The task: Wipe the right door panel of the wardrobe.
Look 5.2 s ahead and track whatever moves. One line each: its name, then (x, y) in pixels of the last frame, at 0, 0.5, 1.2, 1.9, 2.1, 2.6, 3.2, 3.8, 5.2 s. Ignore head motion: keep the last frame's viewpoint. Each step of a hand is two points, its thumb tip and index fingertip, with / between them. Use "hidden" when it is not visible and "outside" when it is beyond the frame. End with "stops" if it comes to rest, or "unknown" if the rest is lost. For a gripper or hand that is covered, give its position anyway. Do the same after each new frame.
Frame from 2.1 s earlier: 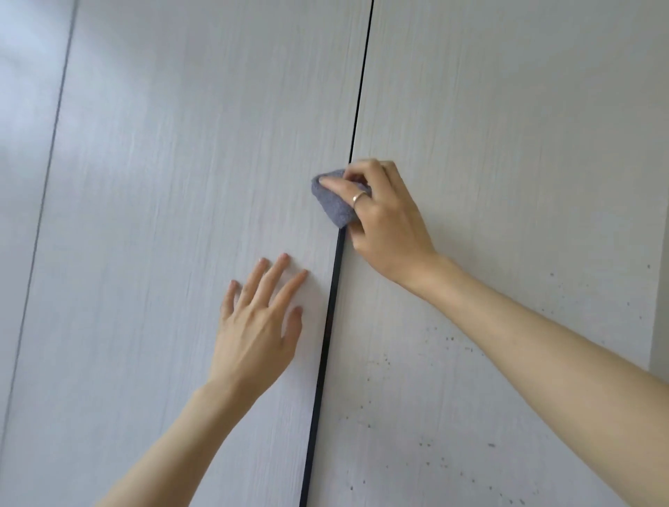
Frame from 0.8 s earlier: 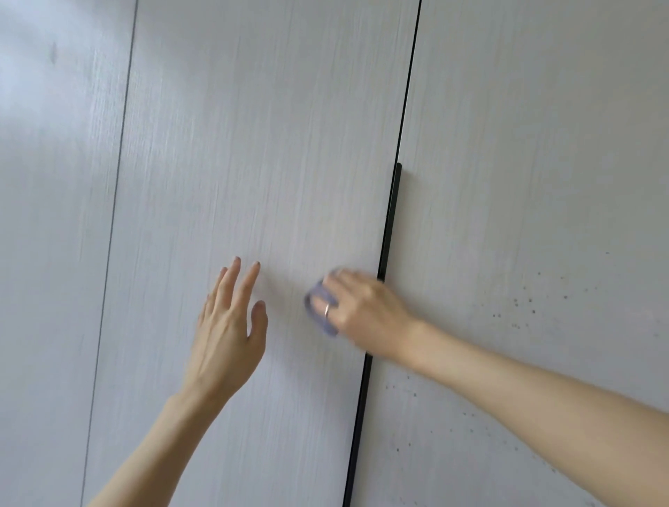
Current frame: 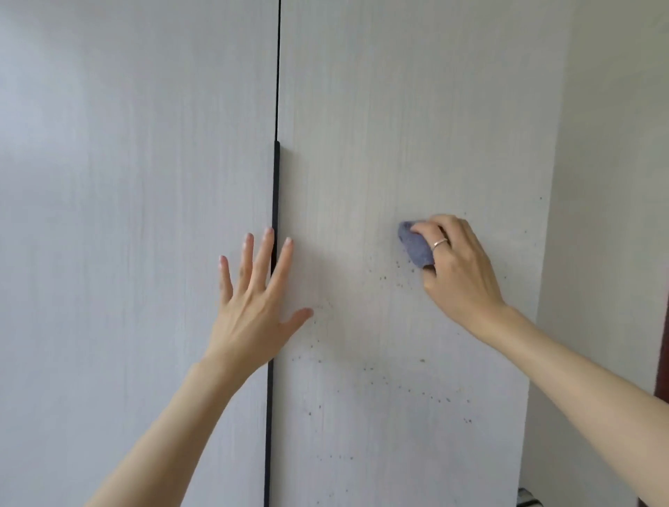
purple cleaning cloth: (417, 245) (354, 310) (400, 178) (418, 306) (485, 211) (513, 267) (502, 327) (480, 322) (326, 256)
left hand: (311, 308)/(284, 237) (286, 312)/(271, 211) (285, 305)/(264, 212) (280, 302)/(263, 211) (282, 304)/(266, 214) (276, 304)/(265, 220) (281, 330)/(273, 255) (279, 345)/(278, 245) (277, 347)/(277, 259)
right hand: (436, 266)/(419, 233) (361, 301)/(346, 301) (403, 196)/(407, 163) (428, 294)/(409, 280) (506, 217)/(487, 193) (538, 278)/(509, 257) (521, 334)/(492, 309) (495, 340)/(472, 303) (347, 271)/(332, 239)

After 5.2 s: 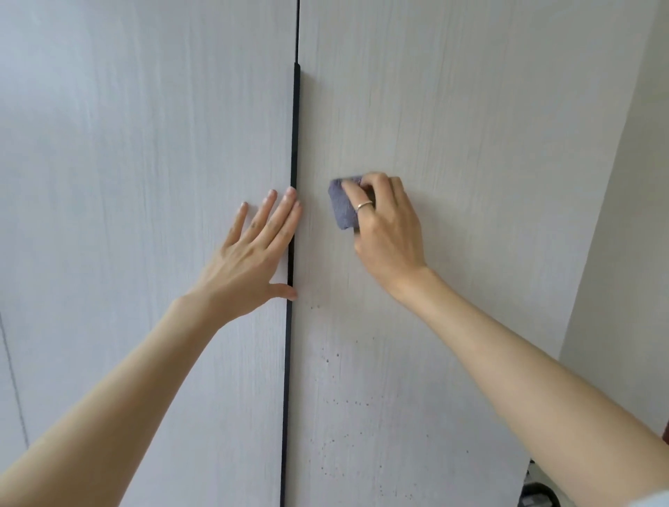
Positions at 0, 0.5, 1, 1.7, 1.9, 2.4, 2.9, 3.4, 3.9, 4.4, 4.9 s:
purple cleaning cloth: (348, 202) (313, 283) (287, 296) (234, 362) (267, 327) (305, 283) (315, 392) (362, 431) (317, 405) (311, 402) (412, 400)
left hand: (294, 295)/(294, 202) (285, 312)/(286, 226) (254, 312)/(251, 245) (191, 318)/(185, 258) (204, 335)/(197, 271) (282, 362)/(278, 269) (282, 377)/(286, 287) (282, 375)/(286, 294) (282, 373)/(288, 295) (278, 369)/(284, 305) (275, 373)/(283, 309)
right hand: (370, 219)/(355, 183) (328, 275)/(310, 262) (313, 301)/(288, 284) (250, 344)/(245, 352) (287, 337)/(267, 306) (328, 302)/(310, 264) (328, 382)/(313, 378) (377, 429)/(357, 421) (332, 400)/(315, 390) (328, 389)/(313, 382) (424, 396)/(405, 378)

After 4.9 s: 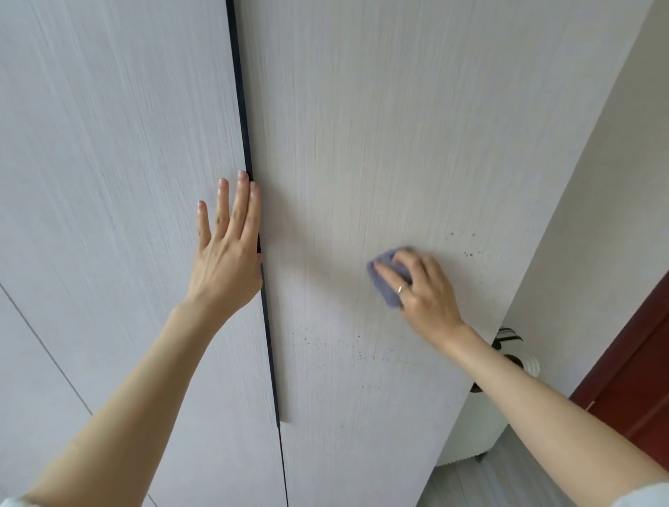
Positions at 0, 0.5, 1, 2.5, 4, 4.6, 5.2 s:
purple cleaning cloth: (389, 277) (442, 256) (487, 197) (480, 326) (429, 319) (319, 350) (288, 336)
left hand: (249, 255)/(246, 184) (253, 265)/(247, 187) (252, 264)/(246, 187) (258, 294)/(256, 251) (277, 346)/(269, 321) (273, 356)/(261, 331) (267, 355)/(257, 329)
right hand: (402, 272)/(384, 257) (441, 268)/(436, 241) (503, 214)/(489, 180) (487, 348)/(480, 316) (433, 332)/(436, 311) (325, 365)/(317, 345) (294, 347)/(280, 334)

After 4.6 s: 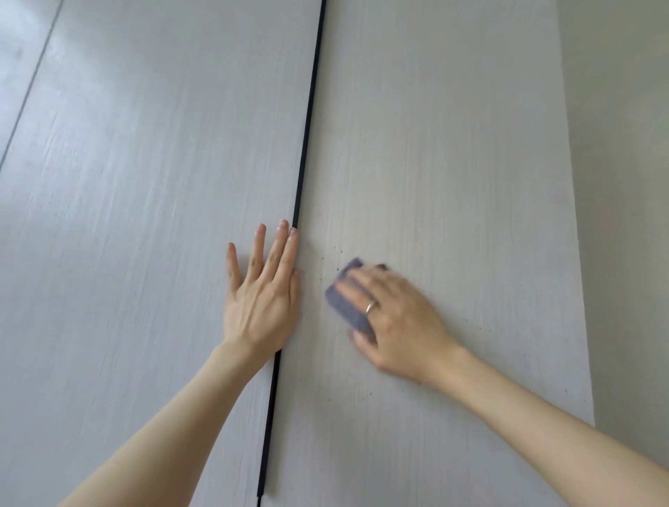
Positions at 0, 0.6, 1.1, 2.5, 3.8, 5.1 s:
purple cleaning cloth: (350, 298) (315, 254) (307, 283) (304, 407) (472, 406) (558, 329)
left hand: (293, 269)/(286, 226) (284, 271)/(280, 229) (276, 293)/(269, 252) (278, 328)/(277, 284) (319, 318)/(309, 273) (316, 327)/(302, 282)
right hand: (356, 331)/(349, 285) (320, 273)/(304, 257) (315, 303)/(300, 276) (317, 426)/(299, 417) (476, 419)/(453, 398) (559, 340)/(556, 309)

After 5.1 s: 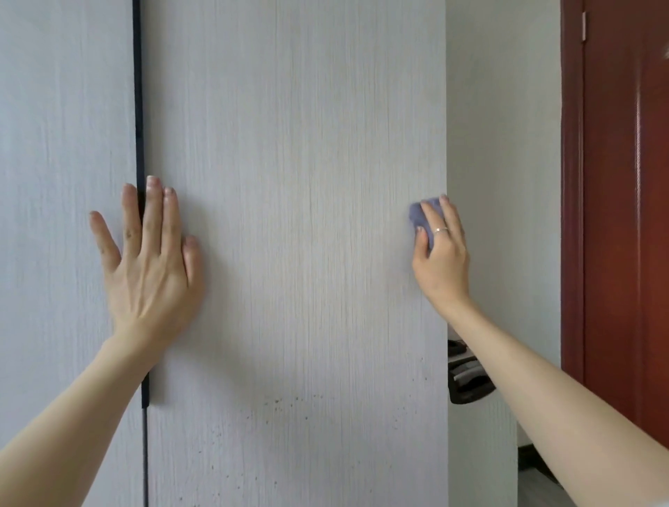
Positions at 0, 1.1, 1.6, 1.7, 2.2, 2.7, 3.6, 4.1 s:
purple cleaning cloth: (425, 221) (411, 217) (400, 298) (414, 254) (300, 331) (455, 202) (432, 214) (345, 295)
left hand: (184, 236)/(161, 188) (163, 278)/(137, 230) (163, 279)/(136, 232) (161, 279)/(137, 232) (163, 277)/(136, 231) (162, 278)/(135, 232) (169, 278)/(139, 233) (168, 274)/(137, 232)
right hand: (425, 230)/(425, 203) (407, 225)/(410, 195) (410, 317)/(399, 284) (412, 269)/(416, 234) (305, 354)/(287, 310) (458, 223)/(454, 184) (429, 224)/(431, 200) (357, 300)/(335, 279)

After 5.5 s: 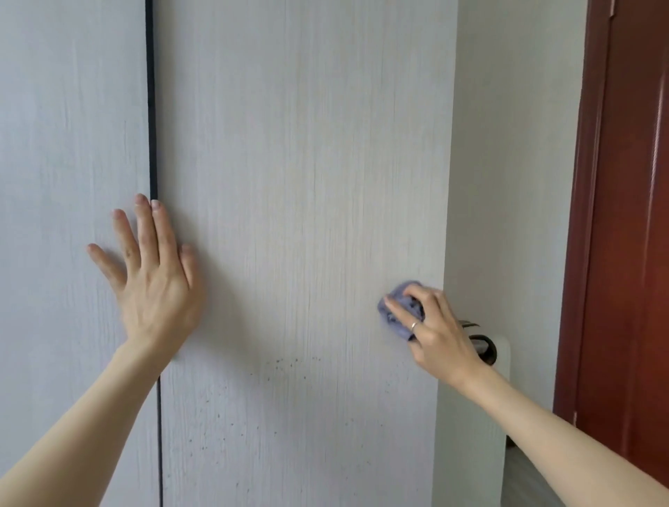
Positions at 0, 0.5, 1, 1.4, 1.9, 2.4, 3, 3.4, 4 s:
purple cleaning cloth: (401, 309) (425, 277) (423, 327) (425, 350) (403, 320) (331, 335) (265, 390) (288, 287) (195, 399)
left hand: (178, 248)/(151, 205) (179, 288)/(154, 247) (181, 298)/(154, 256) (179, 302)/(154, 261) (178, 303)/(153, 264) (181, 303)/(155, 262) (177, 307)/(159, 264) (163, 313)/(152, 266) (156, 324)/(151, 276)
right hand: (414, 329)/(391, 298) (437, 298)/(418, 261) (434, 355)/(417, 323) (441, 380)/(418, 346) (406, 341)/(388, 311) (349, 347)/(328, 318) (281, 383)/(260, 369) (302, 306)/(287, 269) (214, 399)/(197, 384)

